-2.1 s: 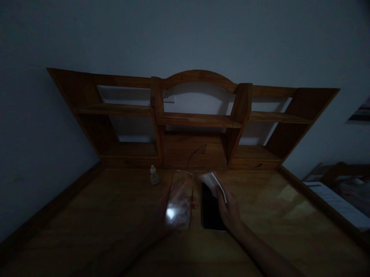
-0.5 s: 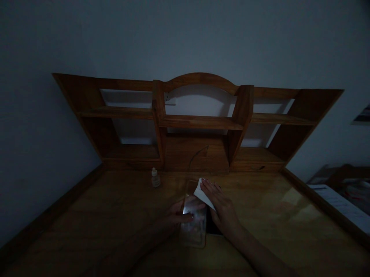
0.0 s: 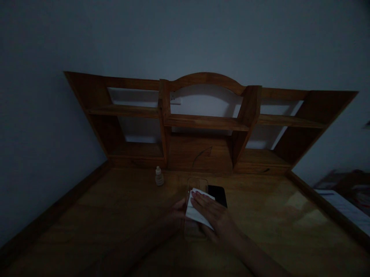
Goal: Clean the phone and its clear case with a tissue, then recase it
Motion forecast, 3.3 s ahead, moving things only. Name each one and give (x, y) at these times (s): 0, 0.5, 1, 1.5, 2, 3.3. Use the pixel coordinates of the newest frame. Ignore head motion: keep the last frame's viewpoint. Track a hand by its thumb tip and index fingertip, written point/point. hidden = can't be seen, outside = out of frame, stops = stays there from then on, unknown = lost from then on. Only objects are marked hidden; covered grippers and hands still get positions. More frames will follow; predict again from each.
right hand: (203, 223)/(193, 201) (195, 233)/(195, 197) (202, 224)/(191, 203) (205, 222)/(193, 201) (206, 218)/(197, 214) (204, 222)/(196, 219)

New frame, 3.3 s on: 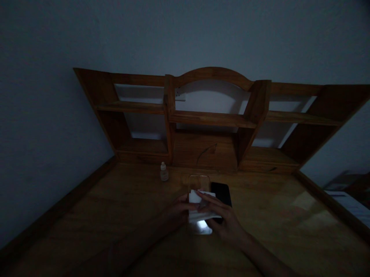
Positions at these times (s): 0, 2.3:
folded white tissue: (202, 206) (197, 219)
left hand: (199, 208)/(203, 196) (189, 187)/(203, 190)
right hand: (209, 218)/(200, 215) (202, 233)/(187, 231)

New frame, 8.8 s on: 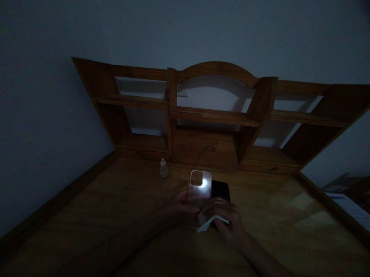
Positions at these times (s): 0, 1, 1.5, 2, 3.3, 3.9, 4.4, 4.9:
clear phone case: (199, 195) (198, 205) (198, 205) (198, 205) (193, 197) (194, 196) (190, 190) (190, 192)
folded white tissue: (209, 221) (210, 189) (201, 195) (204, 196) (208, 195) (208, 196) (208, 201) (204, 204)
left hand: (199, 212)/(204, 190) (196, 193)/(203, 197) unknown
right hand: (213, 218)/(206, 222) (217, 203)/(209, 185) (208, 210)/(199, 192) (211, 208)/(201, 196) (212, 202)/(203, 188) (211, 203)/(202, 190) (211, 207)/(202, 193) (210, 215)/(199, 198)

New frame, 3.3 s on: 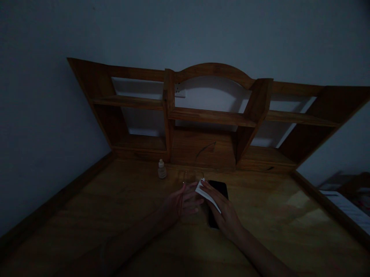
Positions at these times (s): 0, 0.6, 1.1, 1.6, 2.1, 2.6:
folded white tissue: (206, 195) (206, 196) (206, 201) (202, 204) (192, 215) (197, 214)
left hand: (187, 184)/(198, 184) (186, 183)/(196, 182) (183, 183)/(189, 177) (181, 182)/(187, 177) unknown
right hand: (210, 202)/(201, 188) (209, 203)/(200, 190) (209, 207)/(200, 193) (209, 215)/(198, 198) (200, 235)/(184, 214) (204, 232)/(189, 213)

